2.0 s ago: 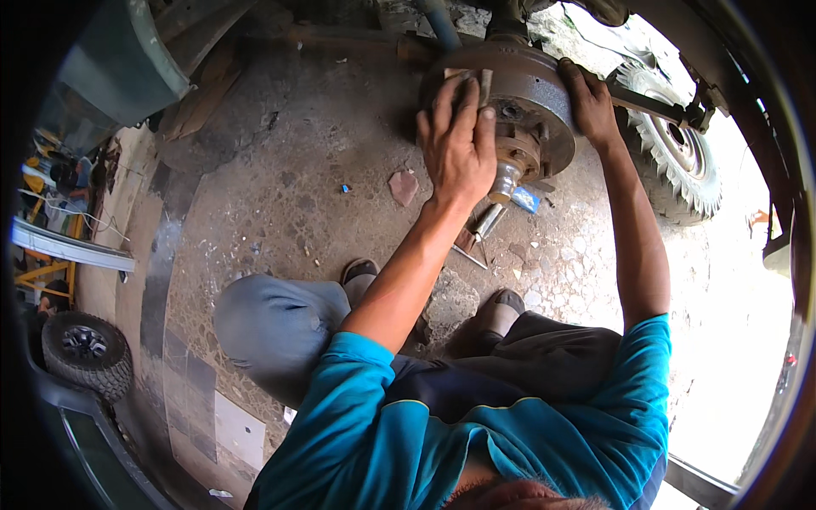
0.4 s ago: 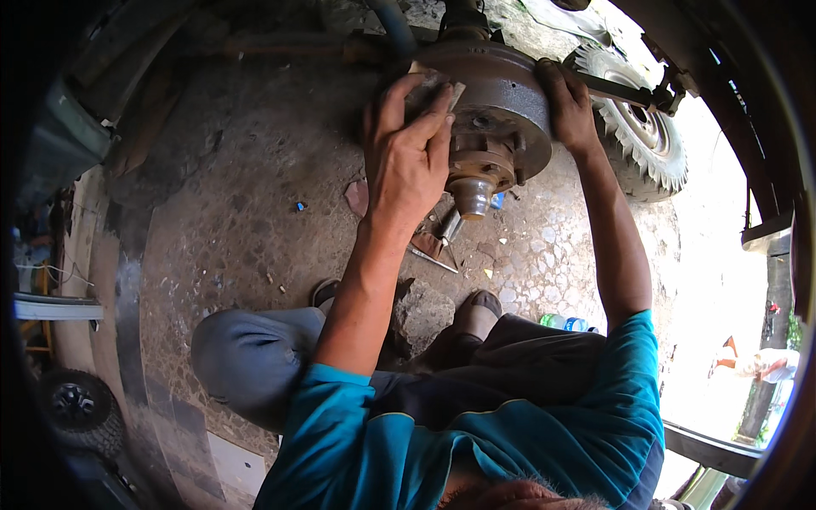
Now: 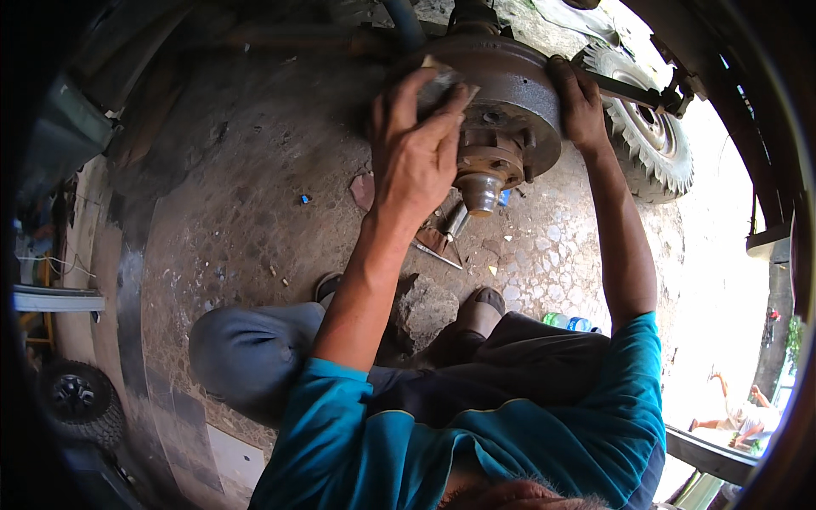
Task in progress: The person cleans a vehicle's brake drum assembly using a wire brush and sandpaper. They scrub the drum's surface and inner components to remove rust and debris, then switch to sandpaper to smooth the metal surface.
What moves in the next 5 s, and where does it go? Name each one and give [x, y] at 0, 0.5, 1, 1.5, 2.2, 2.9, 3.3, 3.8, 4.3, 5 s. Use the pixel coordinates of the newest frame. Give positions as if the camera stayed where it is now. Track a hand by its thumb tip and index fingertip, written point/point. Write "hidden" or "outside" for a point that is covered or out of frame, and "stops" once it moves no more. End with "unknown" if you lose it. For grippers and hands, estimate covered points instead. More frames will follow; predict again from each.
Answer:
folded gray sandpaper: [441, 89] [467, 89] [421, 89] [425, 81] [414, 80] [406, 82] [450, 83] [477, 87] [441, 84] [474, 84]
left hand: [457, 121]/[468, 96] [474, 119]/[482, 93] [446, 110]/[447, 86] [459, 104]/[458, 80] [447, 101]/[445, 76] [433, 101]/[432, 76] [479, 116]/[481, 90] [492, 118]/[493, 92] [476, 114]/[475, 89] [493, 114]/[493, 89]

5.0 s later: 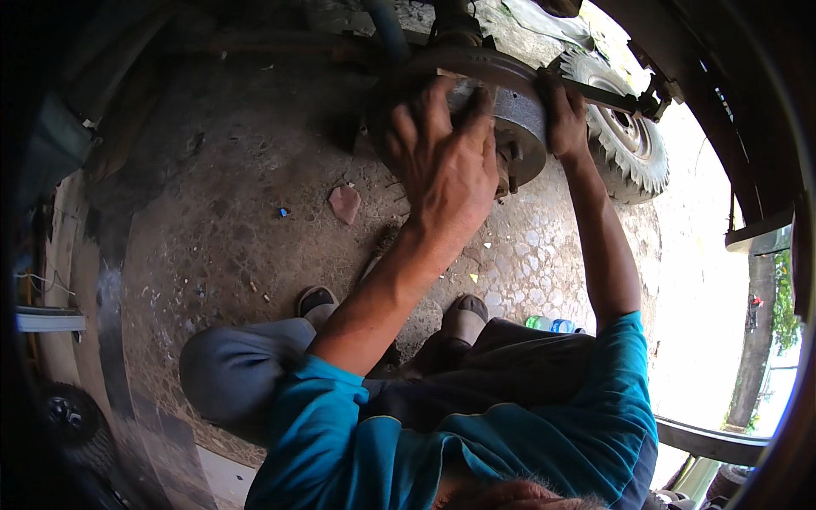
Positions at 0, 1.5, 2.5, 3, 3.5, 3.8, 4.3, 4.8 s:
folded gray sandpaper: [464, 97] [428, 91] [436, 79] [485, 95] [450, 92] [428, 97] [443, 104] [393, 98]
left hand: [482, 128]/[483, 102] [458, 116]/[456, 94] [466, 101]/[469, 80] [491, 124]/[496, 100] [469, 124]/[471, 95] [443, 121]/[443, 94] [468, 141]/[470, 109] [405, 120]/[412, 101]
right hand: [544, 85]/[538, 73] [546, 92]/[540, 73] [543, 88]/[537, 73] [545, 85]/[538, 76] [547, 86]/[539, 78] [550, 91]/[543, 75] [559, 102]/[550, 75] [547, 97]/[543, 80]

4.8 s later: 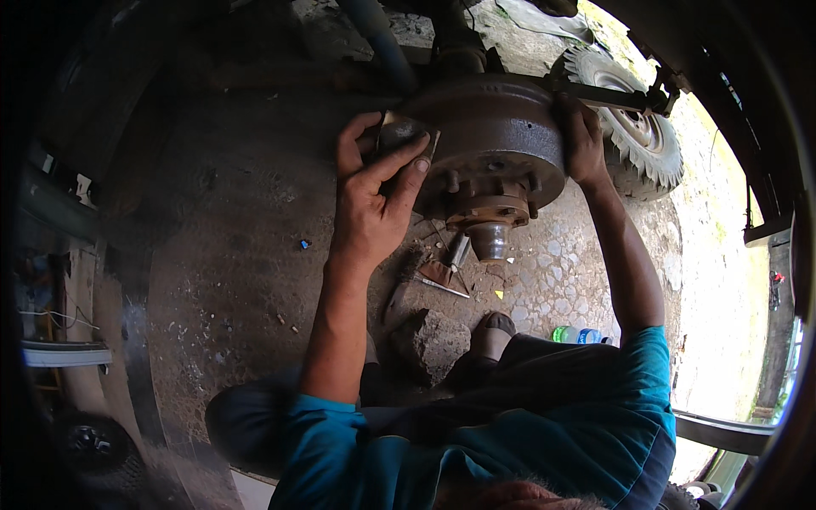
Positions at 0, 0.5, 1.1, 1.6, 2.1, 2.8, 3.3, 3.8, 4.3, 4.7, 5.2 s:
folded gray sandpaper: [403, 138] [395, 138] [390, 138] [434, 126] [404, 139] [450, 133] [410, 139] [435, 137] [476, 142] [485, 143] [460, 144]
left hand: [418, 160]/[422, 140] [413, 120]/[404, 80] [414, 140]/[394, 98] [453, 146]/[436, 63] [441, 148]/[414, 69] [481, 147]/[443, 61] [453, 149]/[412, 64] [478, 143]/[431, 57] [505, 146]/[465, 55] [515, 150]/[482, 48] [489, 148]/[451, 55]

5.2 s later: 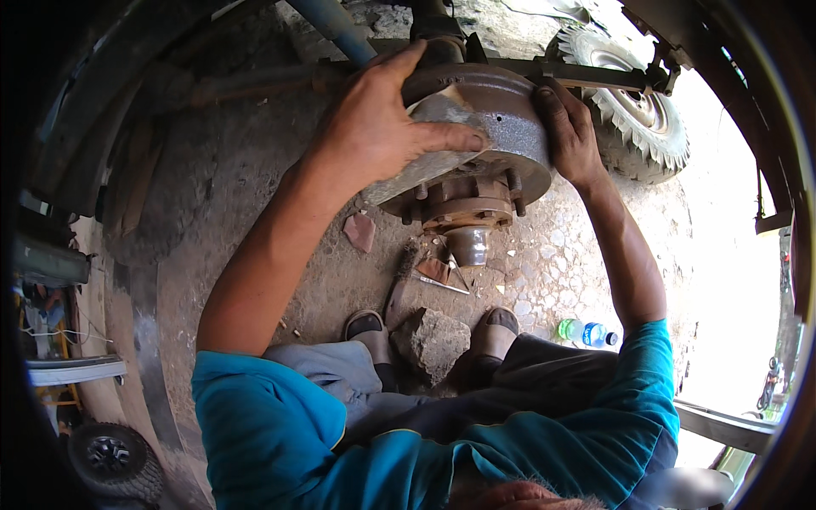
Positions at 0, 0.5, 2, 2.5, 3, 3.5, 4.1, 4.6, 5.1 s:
folded gray sandpaper: [431, 143] [382, 152] [410, 139] [380, 151] [396, 145] [422, 160] [374, 172] [413, 158] [407, 158]
left hand: [462, 145]/[414, 47] [427, 148]/[384, 69] [444, 130]/[418, 71] [426, 138]/[404, 80] [443, 137]/[411, 70] [462, 144]/[423, 67] [405, 150]/[386, 83] [442, 136]/[410, 67] [431, 133]/[412, 66]
right hand: [545, 92]/[532, 93] [545, 95]/[533, 93] [548, 95]/[535, 94] [545, 93]/[532, 95] [546, 94]/[530, 89] [552, 94]/[534, 86] [554, 97]/[537, 88] stops

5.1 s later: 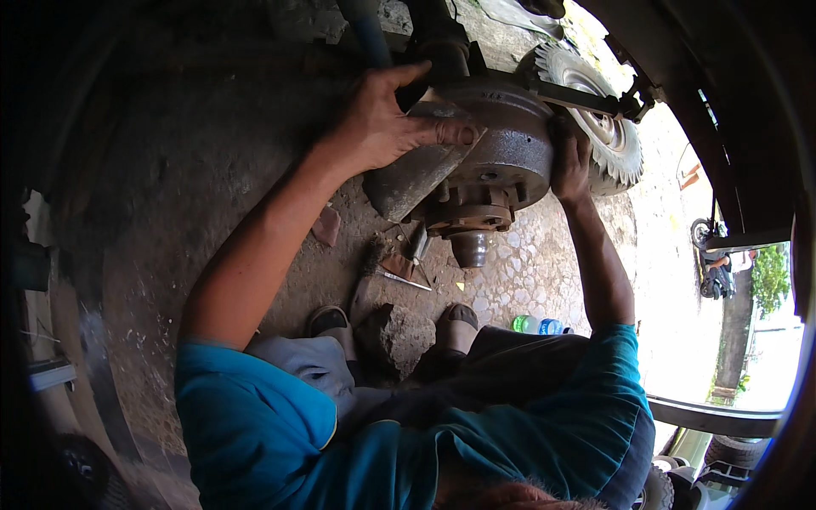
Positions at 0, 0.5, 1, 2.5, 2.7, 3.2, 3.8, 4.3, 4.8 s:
folded gray sandpaper: [423, 158] [394, 162] [423, 171] [440, 178] [392, 177] [423, 169] [386, 169] [414, 164] [429, 167]
left hand: [459, 139]/[438, 67] [433, 138]/[413, 79] [451, 145]/[427, 71] [471, 164]/[440, 69] [434, 157]/[412, 70] [459, 159]/[431, 69] [423, 152]/[406, 67] [445, 134]/[416, 54] [474, 139]/[448, 55]

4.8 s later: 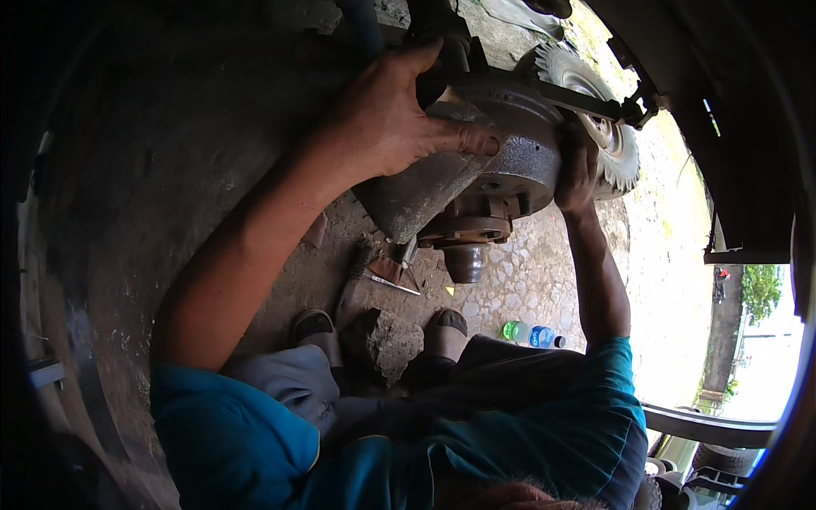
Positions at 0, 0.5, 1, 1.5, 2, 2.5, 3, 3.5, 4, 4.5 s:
folded gray sandpaper: [422, 172] [386, 180] [397, 184] [422, 190] [387, 194] [406, 187] [425, 189] [402, 193] [432, 189] [437, 186]
left hand: [473, 142]/[449, 48] [417, 152]/[408, 56] [442, 162]/[411, 63] [467, 167]/[429, 54] [442, 176]/[424, 61] [470, 169]/[435, 54] [464, 165]/[421, 47] [459, 177]/[424, 52] [484, 171]/[442, 36] [496, 164]/[451, 34]

